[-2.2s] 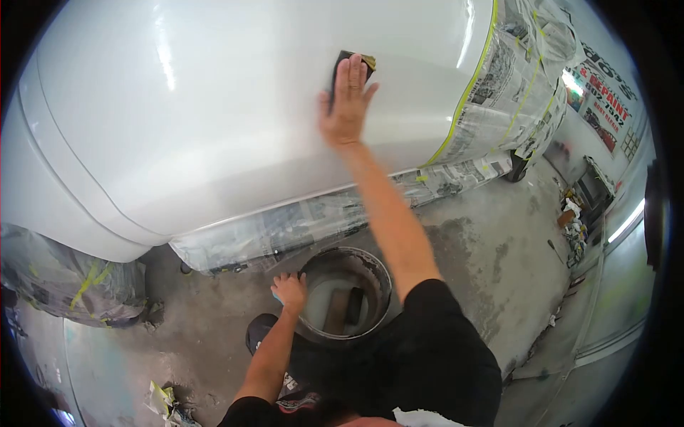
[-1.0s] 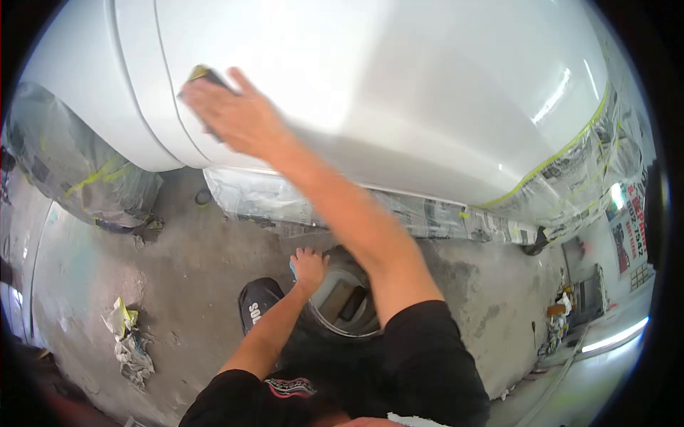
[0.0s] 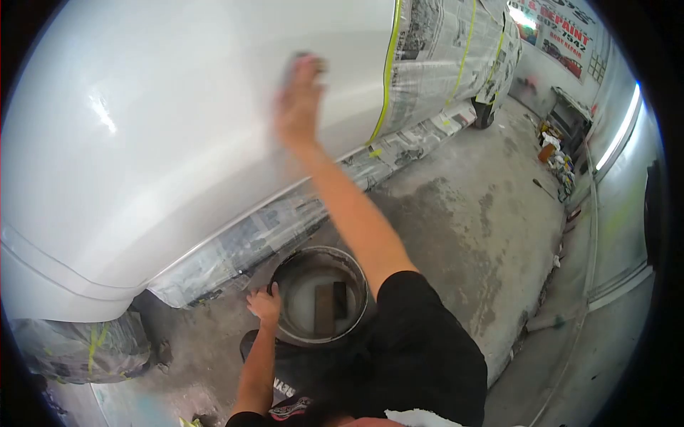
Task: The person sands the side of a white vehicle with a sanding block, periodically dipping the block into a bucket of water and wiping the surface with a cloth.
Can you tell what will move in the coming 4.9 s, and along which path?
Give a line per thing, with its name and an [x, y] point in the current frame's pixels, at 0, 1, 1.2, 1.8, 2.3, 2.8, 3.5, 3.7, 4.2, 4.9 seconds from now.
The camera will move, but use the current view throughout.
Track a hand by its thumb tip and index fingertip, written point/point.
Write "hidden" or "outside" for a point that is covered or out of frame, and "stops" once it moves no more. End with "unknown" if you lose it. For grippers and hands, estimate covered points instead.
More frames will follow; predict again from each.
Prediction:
black sandpaper-wrapped sanding block: [302, 75] [341, 261] [344, 266] [335, 282] [370, 223] outside outside outside hidden hidden
blue cloth: hidden hidden hidden hidden [323, 282] outside hidden hidden hidden hidden
left hand: [276, 283]/[266, 286] [312, 315]/[309, 309] [315, 327]/[313, 320] [323, 318]/[313, 309] [312, 264]/[328, 272] outside unknown
right hand: [295, 76]/[325, 55] [327, 267]/[330, 248] [333, 279]/[335, 257] [323, 298]/[321, 274] [369, 219]/[365, 219] outside outside outside unknown

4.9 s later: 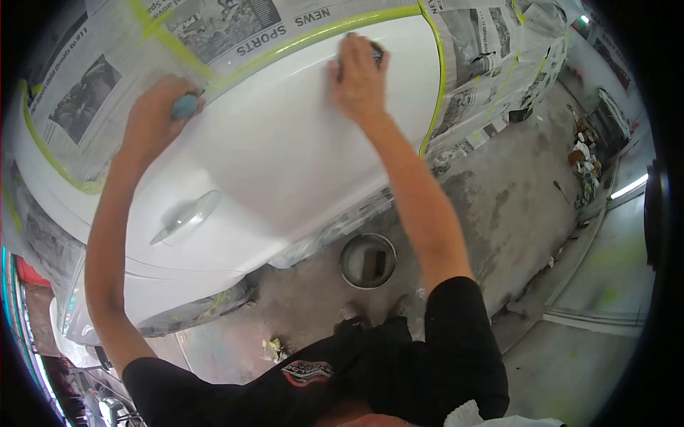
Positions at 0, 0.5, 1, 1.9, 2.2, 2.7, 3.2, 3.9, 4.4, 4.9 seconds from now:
black sandpaper-wrapped sanding block: [362, 57] [397, 40] [420, 41] [429, 38] [275, 98] [259, 127] [290, 94] [412, 48] [401, 50] [308, 120]
blue cloth: [185, 106] [212, 122] [217, 118] [214, 121] [211, 121] [213, 121] [214, 120] [215, 121] stops
left hand: [200, 100]/[197, 88] [222, 117]/[223, 104] [221, 112]/[229, 97] [217, 114]/[223, 98] [217, 115]/[223, 101] [220, 113]/[226, 102] [221, 113]/[227, 100] [226, 112]/[227, 103] [227, 110]/[228, 102] [232, 115]/[226, 109]
right hand: [321, 70]/[329, 47] [377, 45]/[386, 28] [370, 44]/[395, 27] [398, 31]/[420, 22] [279, 112]/[291, 76] [259, 150]/[257, 118] [288, 123]/[293, 87] [371, 51]/[401, 38] [388, 50]/[414, 34] [298, 141]/[314, 109]

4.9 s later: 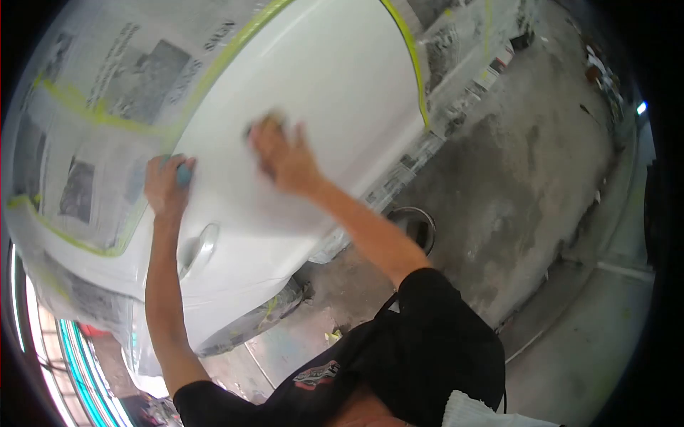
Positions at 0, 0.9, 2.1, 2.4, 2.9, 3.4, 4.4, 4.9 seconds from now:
black sandpaper-wrapped sanding block: [266, 131] [362, 42] [271, 160] [297, 80] [298, 97] [365, 73] [381, 20] [389, 35]
blue cloth: [181, 172] [191, 156] [193, 149] stops
left hand: [190, 159]/[180, 159] [203, 142]/[196, 137] [205, 141]/[199, 131] stops
right hand: [266, 154]/[266, 119] [321, 54]/[350, 30] [268, 171]/[268, 141] [268, 118]/[278, 85] [272, 127]/[289, 92] [340, 75]/[364, 53] [353, 27]/[378, 9] [352, 32]/[382, 15]

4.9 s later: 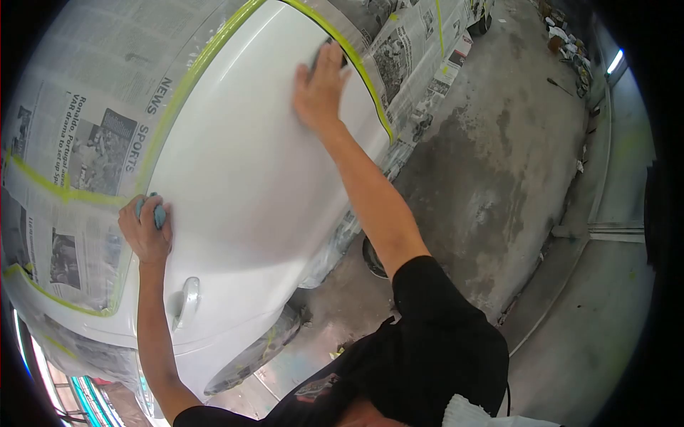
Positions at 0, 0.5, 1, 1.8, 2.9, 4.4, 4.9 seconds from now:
black sandpaper-wrapped sanding block: [329, 58] [295, 25] [320, 46] [240, 84] [255, 152] [290, 212] [303, 204]
left hand: [164, 202]/[155, 195] [165, 203]/[157, 196] [164, 203]/[156, 196] [164, 205]/[155, 197] [165, 209]/[155, 211] [160, 204]/[154, 205] [159, 203]/[154, 204]
right hand: [290, 63]/[319, 38] [266, 43]/[297, 15] [287, 65]/[309, 36] [226, 111]/[230, 70] [231, 189]/[243, 156] [272, 204]/[302, 188] [290, 192]/[317, 182]

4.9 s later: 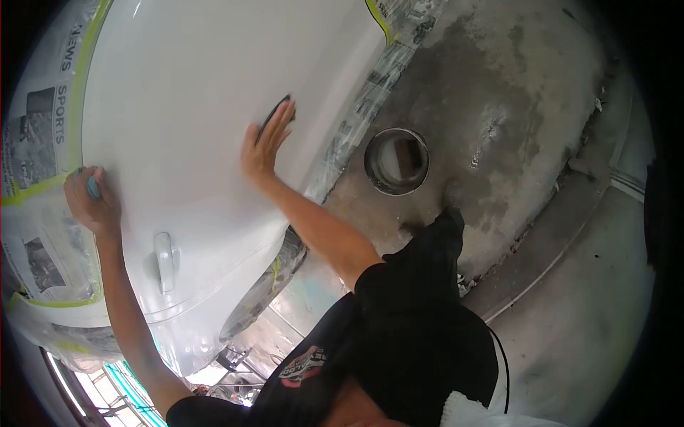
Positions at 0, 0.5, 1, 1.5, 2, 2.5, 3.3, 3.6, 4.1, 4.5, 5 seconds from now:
black sandpaper-wrapped sanding block: [278, 115] [310, 51] outside outside outside outside [345, 7] [300, 64] [305, 42] [309, 34] [282, 115]
right hand: [259, 104]/[293, 87] [288, 46]/[323, 31] outside outside outside outside [314, 11]/outside [273, 76]/[298, 50] [289, 37]/[316, 25] [299, 19]/[329, 5] [255, 131]/[287, 111]

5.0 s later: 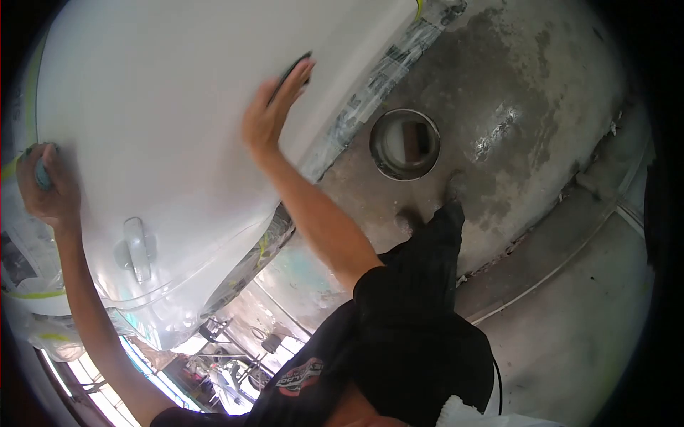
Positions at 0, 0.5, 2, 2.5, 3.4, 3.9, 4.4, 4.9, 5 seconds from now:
black sandpaper-wrapped sanding block: [293, 76] outside [184, 124] [148, 120] outside hidden hidden [67, 127] [60, 109]
blue cloth: [42, 172] [43, 177] [46, 166] [48, 167] [49, 163] [50, 165] [44, 169] [41, 170] [33, 200]
left hand: [45, 144]/[43, 145] [46, 149]/[43, 150] [54, 137]/[46, 143] [57, 137]/[44, 146] [63, 135]/[46, 146] [61, 140]/[48, 147] [55, 136]/[47, 145] [54, 161]/[38, 172] [44, 197]/[30, 203]
right hand: [257, 93]/[299, 73] outside [187, 131]/[180, 83] [160, 152]/[127, 114] unknown

